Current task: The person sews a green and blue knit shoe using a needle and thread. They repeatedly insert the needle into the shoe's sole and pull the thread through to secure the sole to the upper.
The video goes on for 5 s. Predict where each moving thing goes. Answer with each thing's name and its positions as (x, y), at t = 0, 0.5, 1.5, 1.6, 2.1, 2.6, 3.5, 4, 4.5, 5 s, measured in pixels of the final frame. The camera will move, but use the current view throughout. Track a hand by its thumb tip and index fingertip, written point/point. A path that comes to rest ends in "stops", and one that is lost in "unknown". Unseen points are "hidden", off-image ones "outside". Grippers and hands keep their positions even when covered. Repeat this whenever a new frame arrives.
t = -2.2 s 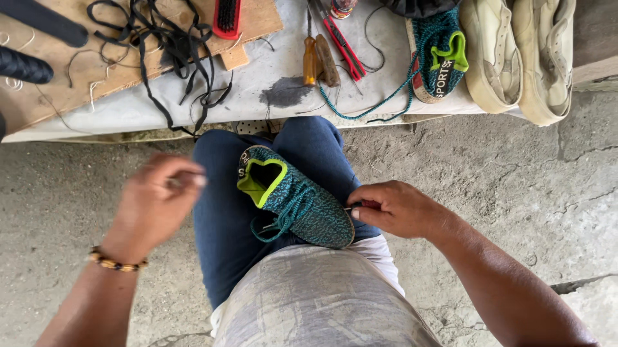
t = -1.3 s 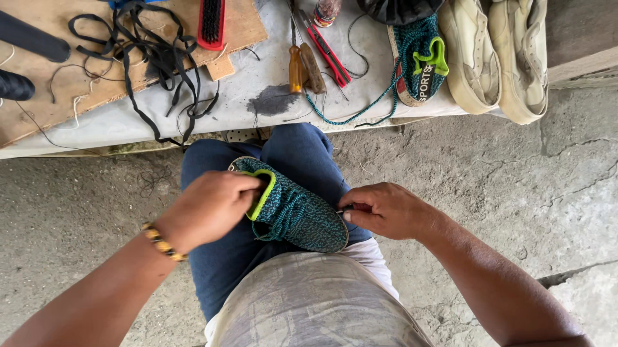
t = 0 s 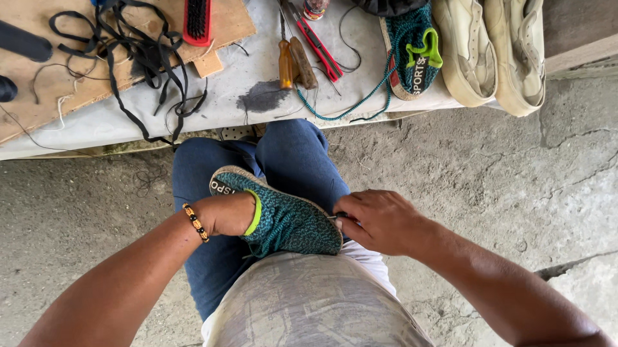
teal knit shoe with lime collar: (280, 217) (280, 215) (281, 214) (281, 214) (281, 214) (281, 214) (279, 213) (279, 215) (285, 212) (264, 212)
stitching awl with red and black handle: (342, 216) (355, 211) (351, 220) (352, 212) (362, 217) (352, 221) (337, 226) (405, 203) (360, 240) (342, 233)
thin black sewing thread: hidden hidden (187, 201) (192, 201) hidden hidden (215, 210) (370, 184) hidden hidden
left hand: (235, 207)/(236, 211) (247, 219)/(244, 221) (164, 198)/(155, 217) (181, 202)/(173, 199) (208, 215)/(206, 214) (216, 230)/(215, 238) (234, 210)/(208, 224) (206, 209)/(194, 206) (278, 191)/(281, 216) (277, 214)/(270, 237)
right hand: (336, 220)/(341, 213) (335, 222)/(357, 214) (347, 225)/(337, 219) (348, 217)/(339, 207) (364, 225)/(353, 226) (397, 204)/(384, 169) (319, 229)/(343, 229) (372, 210)/(373, 200) (331, 251)/(337, 225) (316, 245)/(318, 222)

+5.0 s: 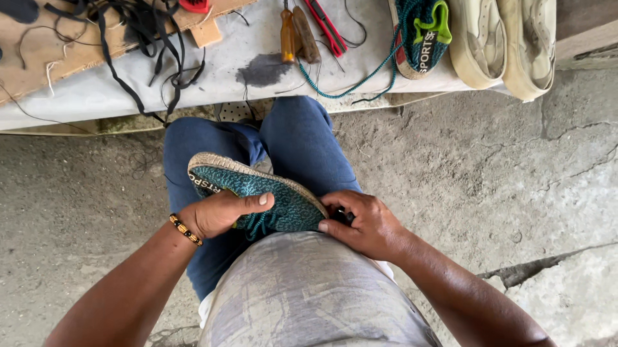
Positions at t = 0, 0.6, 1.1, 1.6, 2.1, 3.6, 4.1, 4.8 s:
teal knit shoe with lime collar: (265, 193) (274, 197) (274, 197) (273, 199) (267, 198) (285, 196) stops
stitching awl with red and black handle: (344, 214) (359, 218) (356, 218) (346, 216) (332, 215) (355, 196) stops
left hand: (278, 195)/(270, 219) (282, 193)/(297, 194) (282, 191)/(298, 191) (282, 199)/(298, 199) (301, 203)/(308, 213) (215, 207)/(211, 190) (195, 290)/(212, 285) (175, 191)/(179, 187)
right hand: (317, 226)/(319, 204) (351, 226)/(340, 206) (347, 220)/(328, 205) (343, 216)/(331, 211) (333, 221)/(330, 217) (350, 201)/(342, 198) stops

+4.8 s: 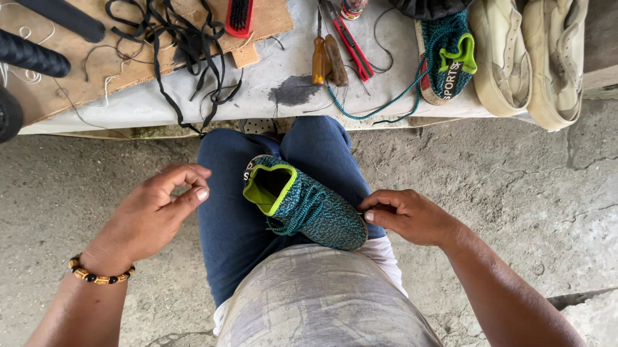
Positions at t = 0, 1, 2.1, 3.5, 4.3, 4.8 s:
stitching awl with red and black handle: (377, 209) (377, 208) (368, 216) (368, 211) (365, 214) (372, 213)
left hand: (205, 194)/(209, 190) (227, 223)/(236, 230) (309, 201)/(313, 208) (266, 200)/(274, 204) (291, 198)/(286, 202) (290, 195)/(290, 199)
right hand: (368, 216)/(359, 212) (367, 212)/(360, 209) (366, 220)/(364, 213) (367, 212)/(363, 208) (363, 215)/(362, 211) (361, 223)/(376, 220)

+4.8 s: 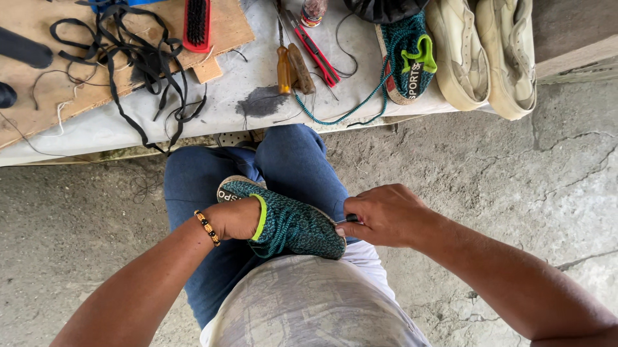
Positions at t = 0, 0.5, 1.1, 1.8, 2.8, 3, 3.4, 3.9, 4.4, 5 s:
stitching awl with red and black handle: (351, 218) (351, 225) (359, 219) (363, 214) (378, 214) (366, 216) (360, 220) (353, 225) (349, 223) (385, 219)
thin black sewing thread: hidden hidden hidden (345, 218) (349, 210) (343, 211) (352, 192) (368, 196) (362, 198) hidden
left hand: (268, 208)/(268, 211) (266, 225)/(269, 227) (212, 209)/(221, 210) (204, 198)/(204, 180) (197, 235)/(180, 254) (240, 229)/(240, 234) (245, 218)/(252, 212) (237, 220)/(213, 231) (228, 224)/(200, 241) (239, 200)/(237, 214)
right hand: (340, 229)/(355, 224) (347, 235)/(344, 225) (337, 239)/(348, 222) (358, 218)/(348, 209) (369, 213)/(348, 189) (351, 217)/(342, 211) (372, 212)/(360, 212) (329, 229)/(352, 228) (333, 227)/(351, 229) (357, 221)/(362, 209)

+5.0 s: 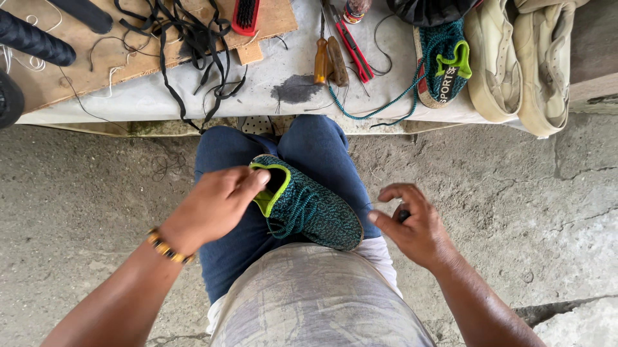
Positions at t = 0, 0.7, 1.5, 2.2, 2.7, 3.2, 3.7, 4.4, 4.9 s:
teal knit shoe with lime collar: (306, 205) (300, 220) (294, 223) (284, 203) (286, 207) (287, 209) (286, 216) (280, 216) (285, 212)
stitching awl with red and black handle: (402, 215) (393, 241) (384, 243) (391, 206) (373, 221) (370, 226) (354, 224) (343, 221) (348, 215)
left hand: (263, 177)/(258, 192) (306, 223)/(295, 227) (318, 236)/(322, 233) (280, 214)/(290, 214) (279, 220)/(286, 217) (285, 227)/(282, 229) (282, 240)/(281, 239) (284, 244)/(276, 243) (285, 230)/(284, 227)
right hand: (373, 215)/(380, 203) (367, 242)/(368, 231) (361, 243)/(359, 235) (376, 210)/(370, 197) (363, 224)/(345, 208) (364, 226)/(345, 215) (356, 228)/(350, 227) (345, 224)/(351, 226) (348, 216)/(351, 219)

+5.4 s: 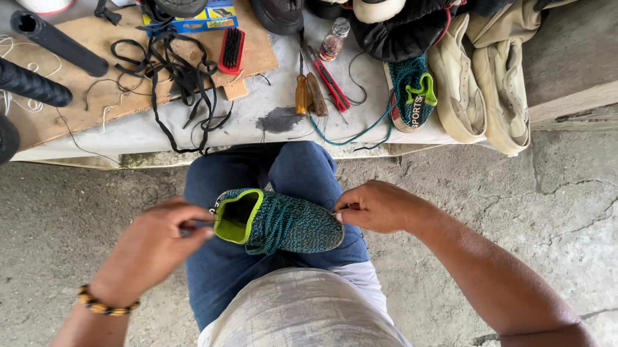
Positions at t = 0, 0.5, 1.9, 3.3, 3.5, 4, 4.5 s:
stitching awl with red and black handle: (348, 208) (350, 209) (344, 217) (355, 211) (355, 211) (356, 200) (365, 207)
thin black sewing thread: hidden hidden hidden hidden (200, 202) (338, 205) (346, 209)
left hand: (218, 236)/(218, 224) (242, 228)/(259, 224) (286, 224)/(296, 210) (240, 221)/(249, 213) (176, 204)/(183, 196) (221, 208)/(225, 196) (245, 212)/(245, 206)
right hand: (341, 216)/(336, 216) (340, 215)/(335, 215) (343, 222)/(348, 224) (333, 226)/(345, 214) (336, 223)/(346, 213) (351, 203)/(344, 195) (359, 209)/(353, 200)

